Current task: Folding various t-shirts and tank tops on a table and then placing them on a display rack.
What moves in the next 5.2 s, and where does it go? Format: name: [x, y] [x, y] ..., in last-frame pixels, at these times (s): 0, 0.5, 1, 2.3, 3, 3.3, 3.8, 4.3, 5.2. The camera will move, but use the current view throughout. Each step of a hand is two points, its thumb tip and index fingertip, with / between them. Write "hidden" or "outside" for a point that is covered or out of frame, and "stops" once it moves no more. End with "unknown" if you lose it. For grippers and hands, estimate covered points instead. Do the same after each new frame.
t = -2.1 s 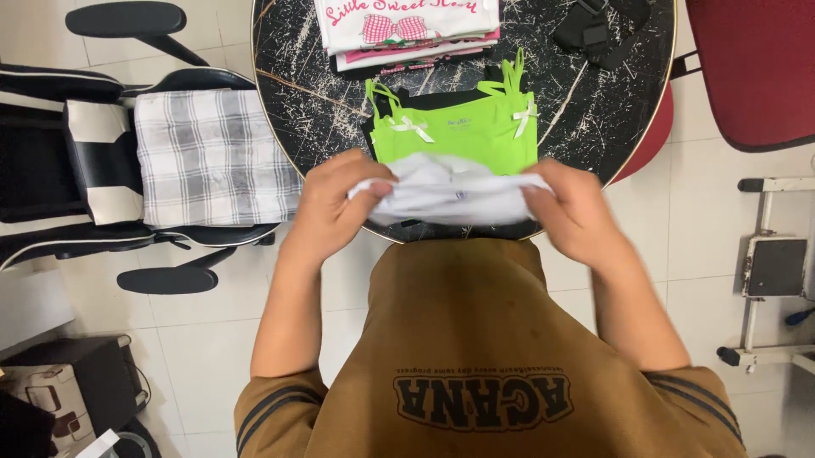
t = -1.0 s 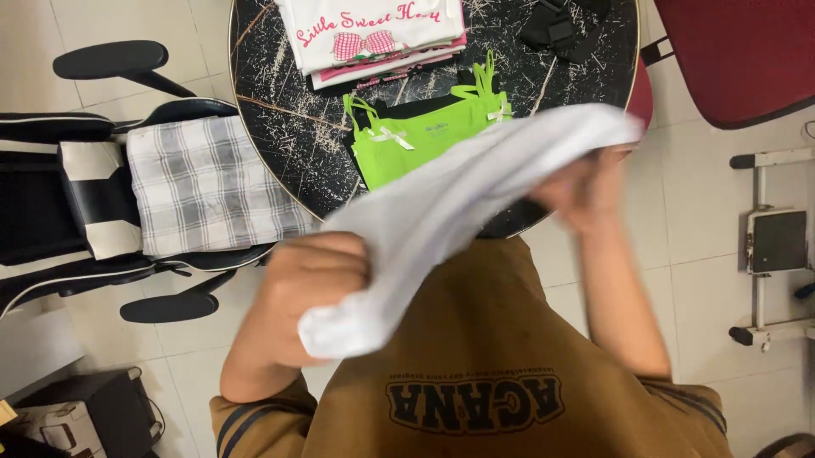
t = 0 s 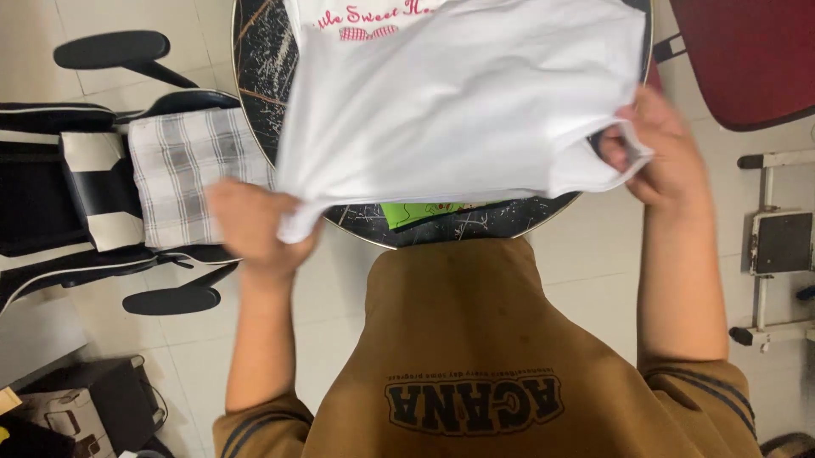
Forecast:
white WIN tank top: [461, 102] [446, 136] [444, 144] [448, 138] [500, 124] [504, 117] [536, 110] [536, 110] [512, 121]
left hand: [311, 200]/[299, 195] [370, 227]/[371, 223] [363, 240]/[369, 242] [438, 259]/[439, 247] [562, 198]/[565, 191] [601, 110]/[581, 114] outside outside [549, 180]/[544, 185]
right hand: [617, 113]/[614, 96] [549, 197]/[557, 159] [559, 190]/[551, 179] [386, 90]/[383, 88] [523, 51]/[512, 57] [551, 148]/[542, 150] [613, 114]/[619, 79] [610, 81]/[611, 66] [516, 43]/[517, 33]

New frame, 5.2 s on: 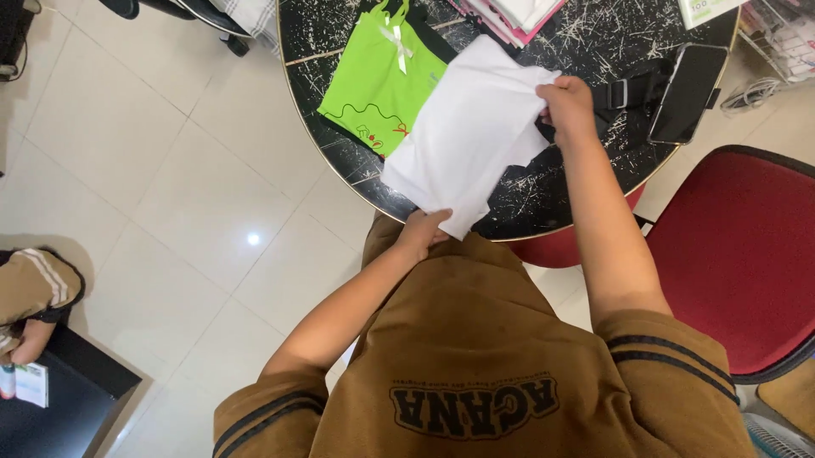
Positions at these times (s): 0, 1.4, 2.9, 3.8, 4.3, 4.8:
white WIN tank top: [469, 134] [467, 145] [409, 95] [406, 94] [407, 95] [406, 101]
left hand: [452, 207]/[450, 209] [468, 227]/[452, 227] [355, 5]/[350, 20] [358, 53]/[353, 51] [348, 66]/[337, 66] [349, 52]/[344, 58]
right hand: [539, 89]/[548, 83] [530, 138]/[546, 125] [483, 103]/[507, 110] [456, 174]/[473, 192] [496, 147]/[499, 152] [491, 159]/[491, 165]

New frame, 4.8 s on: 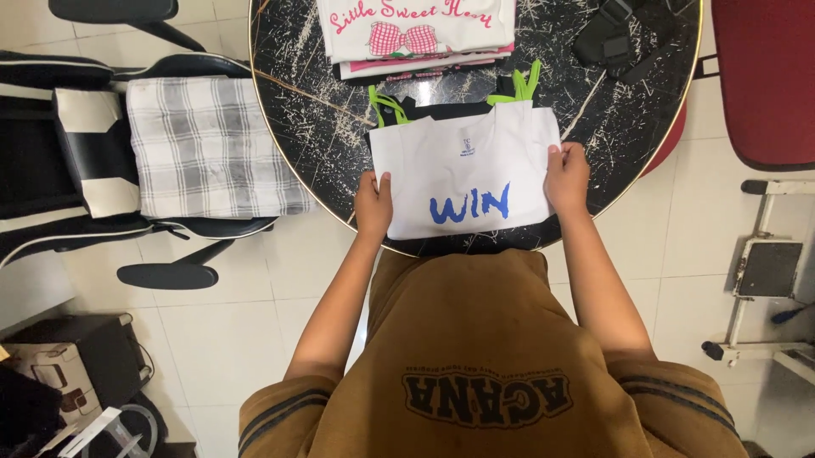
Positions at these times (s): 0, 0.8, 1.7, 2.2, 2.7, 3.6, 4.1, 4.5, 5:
white WIN tank top: [466, 173] [468, 172] [482, 147] [464, 154] [469, 150] [470, 153] stops
left hand: [385, 174]/[383, 181] [415, 223]/[394, 218] [391, 189]/[389, 189] [404, 215]/[401, 220] [419, 196]/[409, 201] [408, 195]/[403, 206] [414, 194]/[401, 197] [411, 197]/[400, 198] [415, 209]/[406, 207]
right hand: [556, 146]/[558, 150] [542, 206]/[558, 207] [571, 173]/[566, 170] [542, 196]/[543, 204] [539, 184]/[539, 201] [543, 174]/[545, 189] [543, 181]/[543, 194] [548, 179]/[551, 191] [545, 188]/[544, 192]

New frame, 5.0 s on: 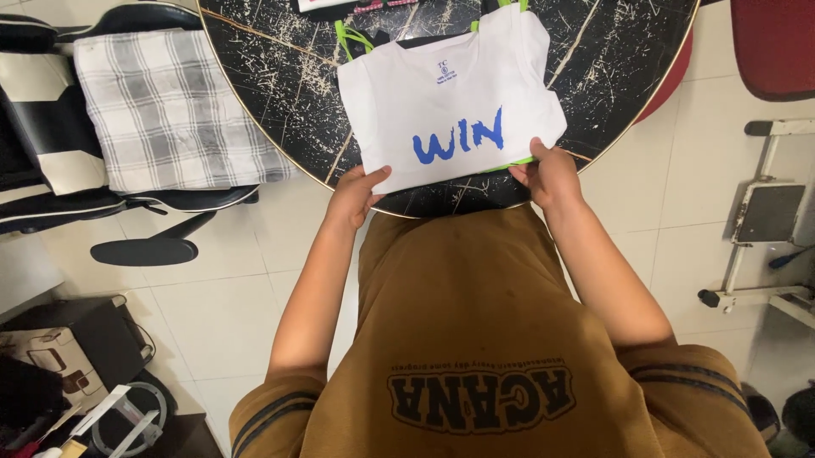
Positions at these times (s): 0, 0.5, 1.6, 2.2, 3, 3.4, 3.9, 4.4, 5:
left hand: [393, 164]/[384, 164] [393, 144]/[383, 137] [397, 150]/[394, 155] [394, 147]/[389, 148] [400, 162]/[391, 164] [398, 167]/[387, 167] [394, 165]/[384, 164] [394, 172]/[383, 166] [386, 172]/[374, 175]
right hand: [533, 134]/[533, 139] [537, 103]/[541, 100] [541, 119]/[543, 119] [540, 110]/[549, 106] [529, 139]/[539, 147] [529, 138]/[540, 144] [534, 134]/[553, 132] [525, 139]/[545, 138] [530, 133]/[550, 138]

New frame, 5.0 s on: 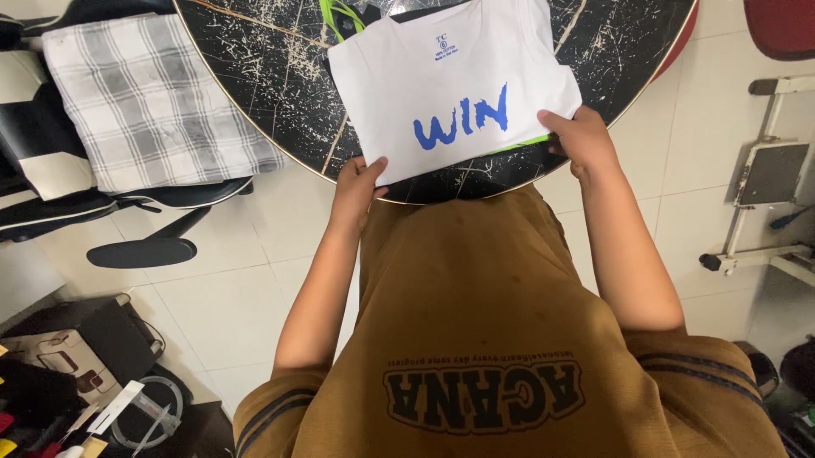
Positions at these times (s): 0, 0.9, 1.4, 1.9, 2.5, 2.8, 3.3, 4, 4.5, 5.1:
white WIN tank top: [453, 87] [454, 84] [456, 86] [453, 87] outside outside outside outside outside hidden
lime green camisole: [522, 142] [515, 143] [519, 145] [513, 149] [491, 67] outside outside outside hidden hidden
black camisole with white bow print: hidden hidden [430, 86] [430, 86] [430, 86] [430, 86] [430, 86] [430, 86] [440, 104] [441, 96]
left hand: [386, 159]/[373, 162] [395, 149]/[383, 146] [390, 126]/[383, 136] [399, 127]/[385, 138] outside outside outside [256, 16]/[264, 22] [397, 177]/[382, 180] [400, 178]/[392, 179]
right hand: [535, 110]/[555, 112] [531, 95]/[537, 110] [524, 117]/[559, 99] [517, 102]/[540, 104] outside outside outside outside [520, 147]/[535, 149] [507, 147]/[525, 144]

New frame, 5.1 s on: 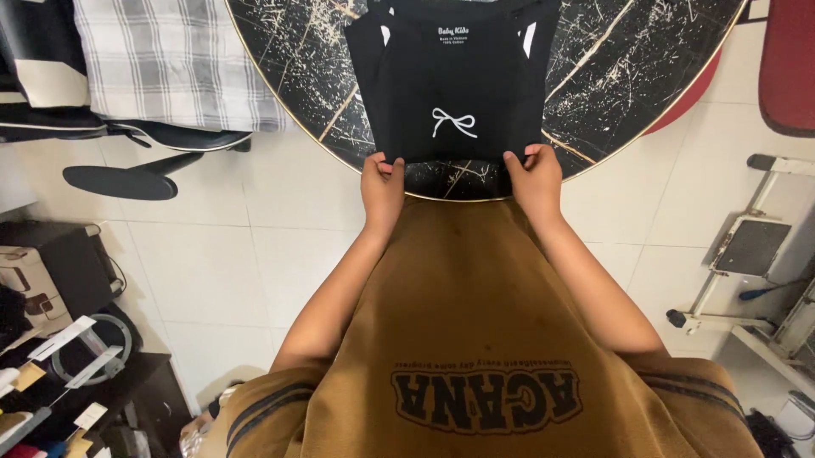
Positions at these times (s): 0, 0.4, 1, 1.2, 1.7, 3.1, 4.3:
black camisole with white bow print: [455, 84] [455, 87] [456, 90] [456, 89] [468, 67] [471, 60] [464, 70]
left hand: [398, 159]/[390, 159] [391, 142]/[380, 145] [389, 150]/[380, 142] [389, 149]/[385, 146] [381, 104]/[348, 125] [386, 92]/[359, 120] [406, 104]/[394, 102]
right hand: [509, 152]/[526, 153] [523, 138]/[533, 143] [528, 147]/[535, 144] [517, 151]/[522, 158] [556, 105]/[573, 109] [568, 94]/[592, 86] [535, 103]/[542, 105]

